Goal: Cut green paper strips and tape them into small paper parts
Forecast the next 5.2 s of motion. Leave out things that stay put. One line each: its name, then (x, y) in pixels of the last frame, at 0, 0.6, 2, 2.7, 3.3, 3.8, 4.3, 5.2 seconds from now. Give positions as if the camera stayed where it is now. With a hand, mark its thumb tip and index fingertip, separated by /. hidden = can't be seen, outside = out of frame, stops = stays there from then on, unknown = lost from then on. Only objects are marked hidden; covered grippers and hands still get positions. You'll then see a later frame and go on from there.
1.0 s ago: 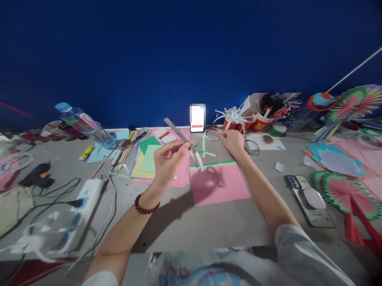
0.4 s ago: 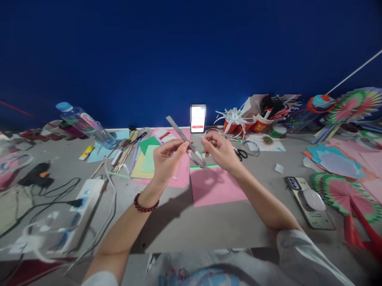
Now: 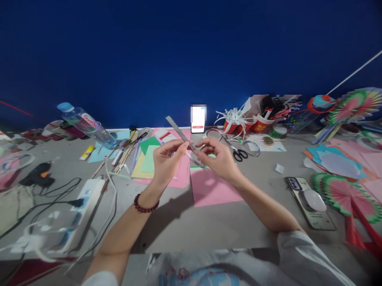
green paper strip with white tape backing: (186, 140) (186, 140) (181, 143) (178, 141) (179, 141) (182, 149) (187, 175) (184, 147)
left hand: (187, 144)/(188, 144) (190, 146)/(191, 146) (194, 149)/(192, 146) (189, 143)/(189, 145) (190, 144)/(190, 144) (198, 154)/(199, 146) (197, 158)/(201, 157) (191, 148)/(192, 145)
right hand: (195, 152)/(197, 148) (197, 152)/(197, 150) (196, 152)/(200, 141) (195, 152)/(197, 143) (198, 151)/(198, 141) (205, 149)/(201, 144) (204, 151)/(203, 145) (199, 151)/(198, 141)

